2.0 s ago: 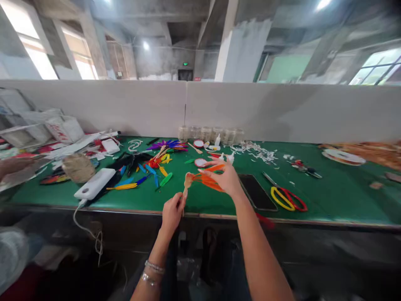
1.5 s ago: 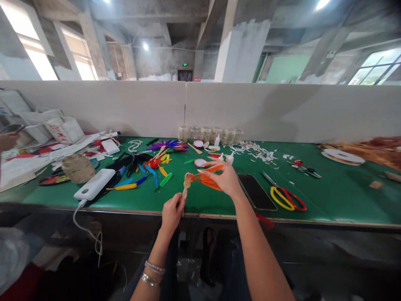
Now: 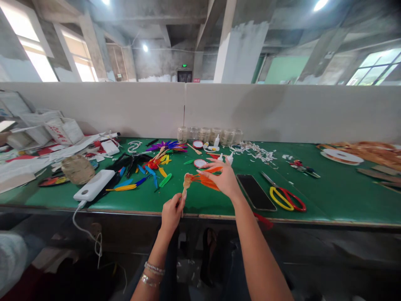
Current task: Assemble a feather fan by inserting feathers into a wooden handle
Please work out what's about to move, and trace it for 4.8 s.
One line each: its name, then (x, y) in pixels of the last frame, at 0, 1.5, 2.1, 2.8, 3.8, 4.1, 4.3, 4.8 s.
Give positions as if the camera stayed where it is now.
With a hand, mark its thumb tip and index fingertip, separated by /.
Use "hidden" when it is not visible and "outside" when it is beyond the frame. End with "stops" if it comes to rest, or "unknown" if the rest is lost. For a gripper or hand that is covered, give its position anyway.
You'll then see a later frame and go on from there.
right hand: (200, 171)/(202, 172) (217, 172)/(212, 172) (218, 174)/(211, 172) (216, 171)/(210, 172) (218, 171)/(214, 170) (218, 172)/(214, 173) (214, 180)/(209, 175) (213, 179)/(208, 175)

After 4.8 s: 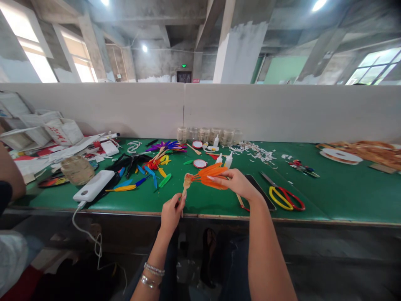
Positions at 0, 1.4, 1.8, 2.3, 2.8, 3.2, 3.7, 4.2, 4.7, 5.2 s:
wooden fan handle with orange feathers: (188, 180) (179, 171) (176, 177) (176, 185) (174, 176) (175, 176) stops
left hand: (183, 198)/(184, 199) (183, 180)/(181, 191) (175, 186)/(173, 194) (146, 176)/(143, 173) (151, 168)/(148, 161) (160, 159)/(157, 156) (159, 156)/(158, 157) (161, 157)/(159, 153) (159, 155)/(161, 156) (154, 152)/(153, 155)
right hand: (212, 179)/(207, 175) (179, 190)/(181, 202) (178, 194)/(179, 208) (181, 201)/(184, 213) (180, 193)/(183, 205) (180, 193)/(184, 204) (181, 193)/(185, 205) (181, 195)/(186, 203) (182, 192)/(186, 195) (184, 195)/(183, 199)

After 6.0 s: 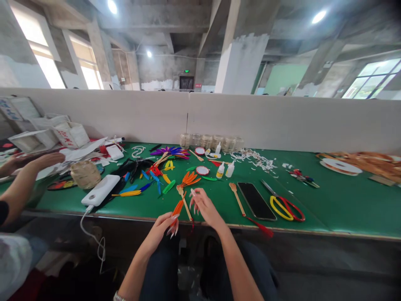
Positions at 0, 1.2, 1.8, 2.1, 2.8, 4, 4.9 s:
orange feather: (178, 208) (181, 210) (184, 212) (182, 212) (181, 208) (188, 199) (187, 202)
left hand: (177, 214)/(175, 228) (183, 198)/(185, 198) (188, 202)/(186, 203) (186, 203)/(184, 204) (183, 201)/(184, 203) (190, 204)/(192, 206) (190, 202)/(191, 206)
right hand: (194, 193)/(192, 197) (185, 188)/(186, 190) (185, 190)/(185, 198) (185, 191)/(187, 200) (184, 189)/(183, 194) (190, 188)/(189, 194) (188, 188)/(187, 191)

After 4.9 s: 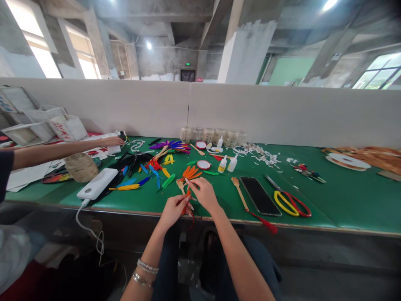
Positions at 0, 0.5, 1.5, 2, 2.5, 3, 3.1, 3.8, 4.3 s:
wooden fan handle with orange feathers: (180, 183) (180, 183) (180, 183) (180, 183) (180, 183) (180, 183) (180, 183) (181, 183) (178, 175)
orange feather: (187, 196) (188, 196) (183, 199) (180, 190) (178, 172) (186, 175) (187, 173) (207, 165) hidden
left hand: (191, 196)/(192, 201) (191, 198)/(194, 201) (187, 201)/(173, 176) (184, 189)/(187, 194) (176, 172)/(175, 173) (186, 178)/(185, 179) (183, 175)/(180, 173) (184, 192)/(182, 195) (181, 195)/(180, 196)
right hand: (188, 181)/(188, 185) (195, 179)/(194, 185) (248, 191)/(270, 193) unknown

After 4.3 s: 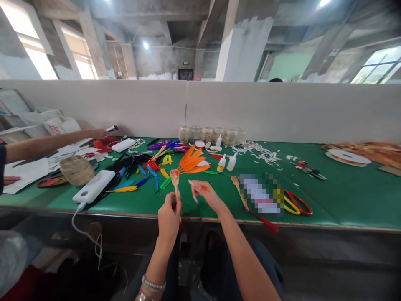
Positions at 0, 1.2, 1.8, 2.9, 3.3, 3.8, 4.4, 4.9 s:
wooden fan handle with orange feathers: (175, 176) (189, 186) (172, 175) (187, 179) (191, 181) stops
orange feather: hidden (206, 195) (205, 191) (239, 175) (225, 174) (224, 170) (220, 171) (219, 171)
left hand: (179, 197)/(178, 197) (189, 208)/(187, 206) (178, 192)/(177, 193) (183, 194)/(184, 193) stops
right hand: (192, 184)/(196, 196) (191, 179)/(190, 181) (191, 191)/(195, 200) (222, 168)/(220, 167) (212, 171)/(209, 171) (215, 169)/(219, 180) (211, 171)/(217, 181) (211, 171)/(220, 183)

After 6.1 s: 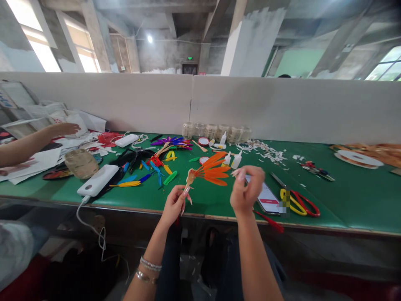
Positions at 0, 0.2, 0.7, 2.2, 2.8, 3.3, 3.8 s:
wooden fan handle with orange feathers: (192, 175) (191, 174) (193, 175) (183, 171) (197, 181) (192, 182) (192, 182)
orange feather: (215, 159) (214, 157) (211, 159) (195, 150) hidden hidden hidden
left hand: (187, 191)/(188, 188) (188, 191)/(187, 188) (190, 192)/(189, 189) (183, 186)/(184, 185) (195, 190)/(193, 196) (179, 189)/(171, 187) (156, 174)/(158, 167)
right hand: (237, 174)/(235, 171) (205, 182)/(204, 181) (202, 182)/(199, 179) (211, 175)/(215, 191) (240, 166)/(242, 186) (205, 183)/(210, 195) (204, 187)/(206, 196)

